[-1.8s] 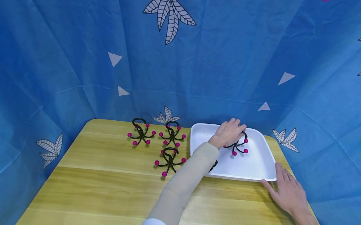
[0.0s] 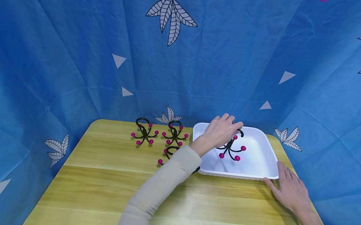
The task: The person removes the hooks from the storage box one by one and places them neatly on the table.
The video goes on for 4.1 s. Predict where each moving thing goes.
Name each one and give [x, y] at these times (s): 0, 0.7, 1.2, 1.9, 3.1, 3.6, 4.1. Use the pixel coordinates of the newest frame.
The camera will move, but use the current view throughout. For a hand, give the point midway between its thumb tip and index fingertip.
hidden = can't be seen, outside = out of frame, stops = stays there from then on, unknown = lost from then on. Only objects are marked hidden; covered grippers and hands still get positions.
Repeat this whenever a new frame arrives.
black hook with pink ball tips: [229, 145] [214, 144] [202, 143] [176, 143] [139, 155] [141, 159] [141, 158]
left hand: [240, 130] [221, 129] [208, 127] [177, 126] [139, 141] [140, 144] [140, 144]

